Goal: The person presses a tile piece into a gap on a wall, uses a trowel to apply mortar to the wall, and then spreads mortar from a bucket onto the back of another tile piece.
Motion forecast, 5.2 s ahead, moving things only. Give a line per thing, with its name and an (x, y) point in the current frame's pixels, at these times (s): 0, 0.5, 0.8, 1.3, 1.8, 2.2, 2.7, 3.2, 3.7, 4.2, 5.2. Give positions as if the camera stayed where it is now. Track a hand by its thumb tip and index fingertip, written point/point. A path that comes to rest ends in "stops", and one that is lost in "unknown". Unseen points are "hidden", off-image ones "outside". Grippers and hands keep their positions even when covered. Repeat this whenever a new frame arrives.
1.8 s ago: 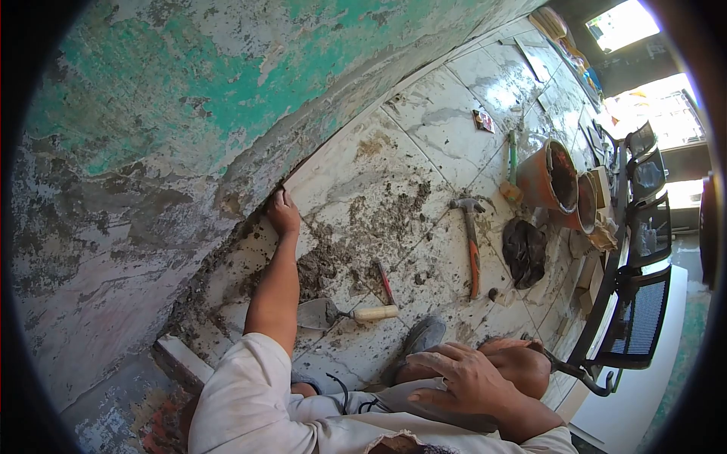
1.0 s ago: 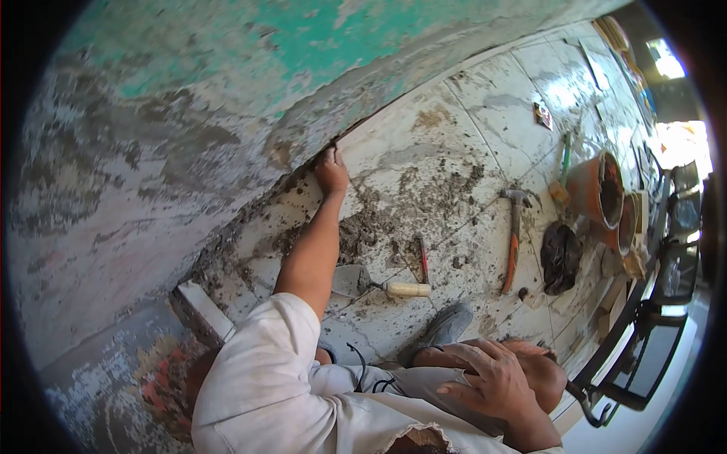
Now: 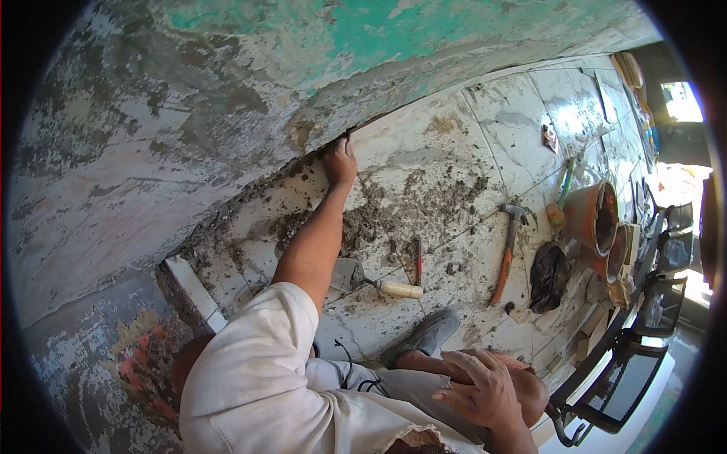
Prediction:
right hand: (430, 399)/(448, 356) (437, 397)/(449, 355) (438, 397)/(449, 355) (441, 396)/(450, 354) (444, 396)/(452, 354) (444, 395)/(452, 353) (447, 396)/(455, 354) (446, 398)/(453, 353) (450, 395)/(456, 354) (453, 396)/(456, 356) (456, 401)/(460, 362)

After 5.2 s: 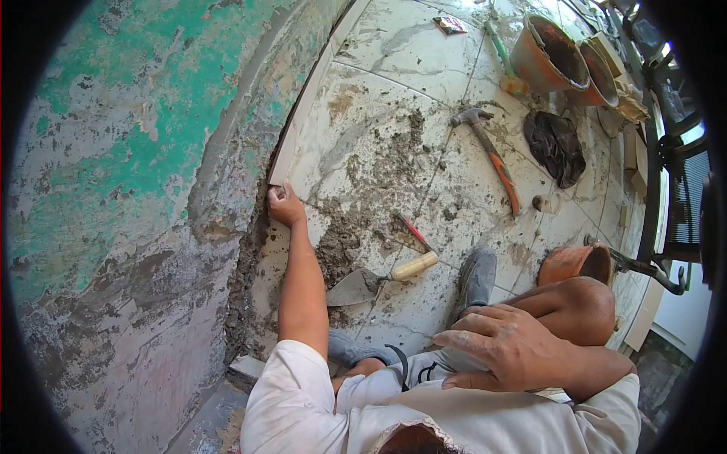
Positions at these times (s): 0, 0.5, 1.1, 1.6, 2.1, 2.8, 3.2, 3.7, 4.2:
long tile strip with brown back: (299, 121) (330, 127) (428, 222) (544, 116) (459, 171) (409, 190) (384, 219) (352, 246) (343, 254)
orange mortar bucket with yellow handle: (548, 57) (548, 57) (548, 57) (548, 57) (548, 57) (537, 44) (457, 114) (444, 142) (451, 141)
left hand: (282, 181)/(280, 186) (313, 195)/(311, 192) (377, 274)/(383, 275) (516, 236)/(497, 189) (442, 151)/(443, 148) (396, 177)/(394, 176) (369, 213)/(367, 197) (346, 227)/(337, 220) (342, 230)/(333, 227)
right hand: (451, 386)/(445, 338) (465, 394)/(458, 348) (489, 201)/(459, 236) (518, 127)/(508, 126) (541, 94)/(536, 98) (580, 90)/(577, 83) (530, 123)/(522, 113) (497, 106)/(490, 96) (488, 236)/(495, 233)

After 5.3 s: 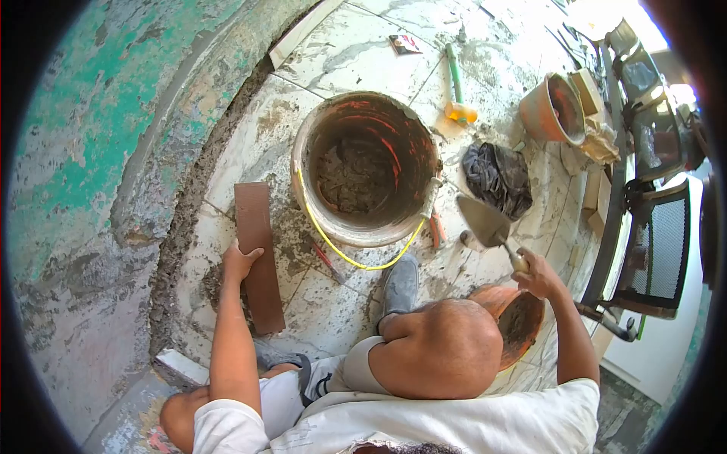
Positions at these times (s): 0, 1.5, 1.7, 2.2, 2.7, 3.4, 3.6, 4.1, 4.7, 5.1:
long tile strip with brown back: (259, 259) (283, 269) stops
orange mortar bucket with yellow handle: (367, 169) (375, 165) (378, 175) (369, 180) (374, 194) (360, 177) (360, 166) (356, 167) (354, 164) (361, 168)
trowel with wooden handle: (500, 238) (431, 140) (416, 175) (380, 240) (416, 227) (412, 193) (404, 187) (327, 190) (329, 187) (346, 152)
left hand: (261, 249)/(246, 240) (349, 175)/(350, 131) (362, 194)/(371, 144) (331, 205)/(324, 157) (351, 217)/(361, 181) (334, 171)/(315, 139) (340, 137)/(323, 117) (322, 139)/(318, 121) (304, 124)/(315, 121) (321, 137)/(321, 120)
right hand: (511, 276)/(514, 255) (445, 153)/(448, 141) (434, 200)/(429, 185) (391, 253)/(384, 252) (424, 254)/(428, 254) (423, 218)/(423, 217) (403, 192)/(405, 201) (359, 228)/(355, 217) (386, 238)/(383, 233) (369, 192)/(371, 187)

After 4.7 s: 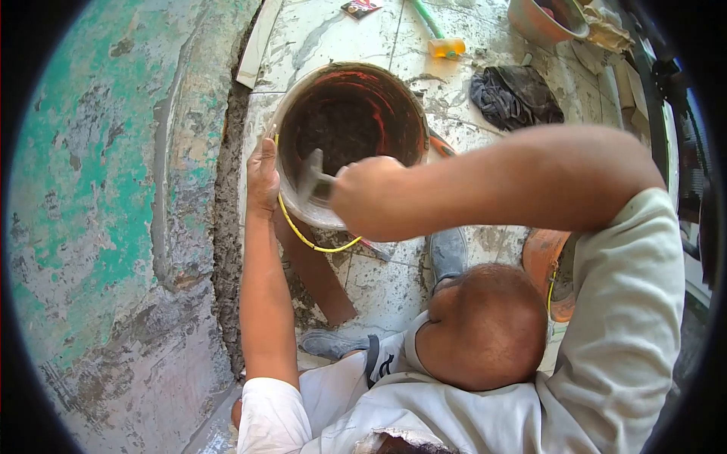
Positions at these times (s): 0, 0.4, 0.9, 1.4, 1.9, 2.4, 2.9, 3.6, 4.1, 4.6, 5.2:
orange mortar bucket with yellow handle: (346, 144) (350, 147) (352, 153) (359, 156) (368, 160) (367, 158) (364, 161) (364, 162) (363, 162) (370, 169) (380, 175)
trowel with wooden handle: (324, 178) (332, 137) (335, 152) (383, 114) (406, 141) (410, 165) (388, 128) (362, 129) (348, 156) (371, 180) (367, 157)
left hand: (266, 136)/(283, 125) (285, 140)/(286, 122) (303, 143)/(299, 126) (313, 146)/(308, 127) (335, 157)/(327, 135) (337, 160)/(322, 133) (314, 164)/(308, 146) (304, 169)/(301, 155) (301, 171)/(296, 158) (317, 178)/(307, 164) (318, 194)/(314, 172)
right hand: (373, 214)/(373, 208) (360, 168)/(363, 163) (367, 160)/(363, 148) (406, 148)/(409, 136) (420, 177)/(424, 165) (423, 195)/(423, 182) (411, 178)/(409, 163) (385, 176)/(386, 164) (380, 189)/(380, 183) (400, 206)/(403, 200) (392, 183)/(392, 176)

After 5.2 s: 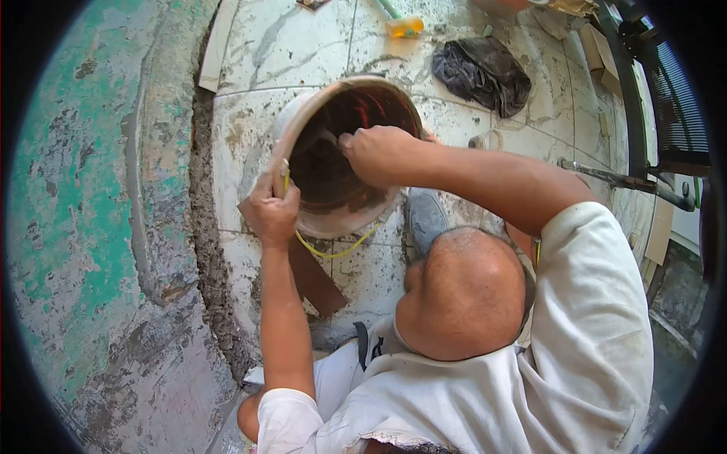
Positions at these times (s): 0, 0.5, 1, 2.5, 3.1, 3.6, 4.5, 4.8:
orange mortar bucket with yellow handle: (348, 155) (344, 154) (346, 158) (321, 143) (261, 111) (246, 94) (314, 137) (328, 142)
trowel with wooden handle: (333, 140) (354, 171) (348, 140) (359, 121) (429, 143) (395, 180) (376, 112) (380, 131)
left hand: (289, 184)/(282, 162) (281, 185)/(275, 163) (297, 184)/(290, 149) (304, 178)/(288, 131) (292, 182)/(303, 137) (282, 209)/(296, 169) (284, 177)/(266, 139) (305, 178)/(296, 141)
right hand: (360, 162)/(360, 156) (375, 182)/(375, 177) (377, 169)/(379, 161) (373, 146)/(378, 137) (370, 133)/(372, 132) (357, 160)/(351, 187) (383, 131)/(397, 130) (388, 149)/(391, 148)

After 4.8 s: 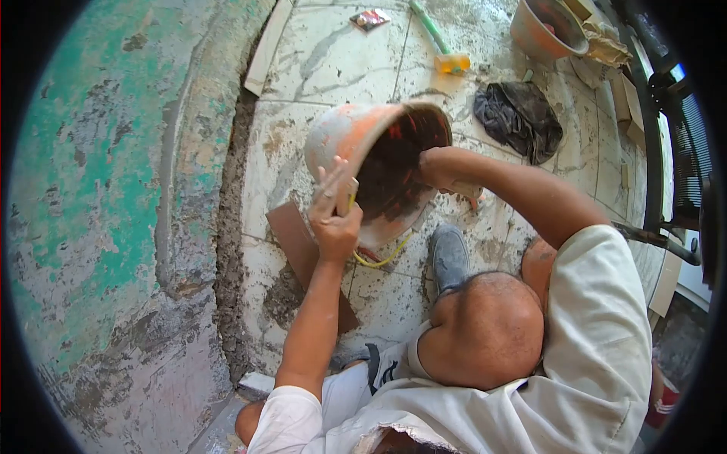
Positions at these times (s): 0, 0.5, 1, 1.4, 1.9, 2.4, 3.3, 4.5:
orange mortar bucket with yellow handle: (377, 173) (368, 167) (358, 163) (353, 168) (355, 168) (353, 163) (351, 169) (366, 174)
trowel with wooden handle: (421, 166) (413, 171) (361, 209) (386, 143) (377, 172) (369, 144) (375, 135) (414, 161)
left hand: (349, 203)/(347, 166) (328, 206)/(310, 170) (314, 207)/(303, 182) (307, 206)/(298, 180) (304, 204)/(292, 175) (305, 204)/(297, 180) (312, 202)/(305, 169) (333, 206)/(335, 170)
right hand: (427, 185)/(429, 184) (411, 178)/(434, 186) (365, 211)/(367, 228) (406, 171)/(410, 163) (401, 190)/(404, 186) (386, 168)/(387, 167) (391, 157)/(394, 151) (422, 179)/(428, 174)

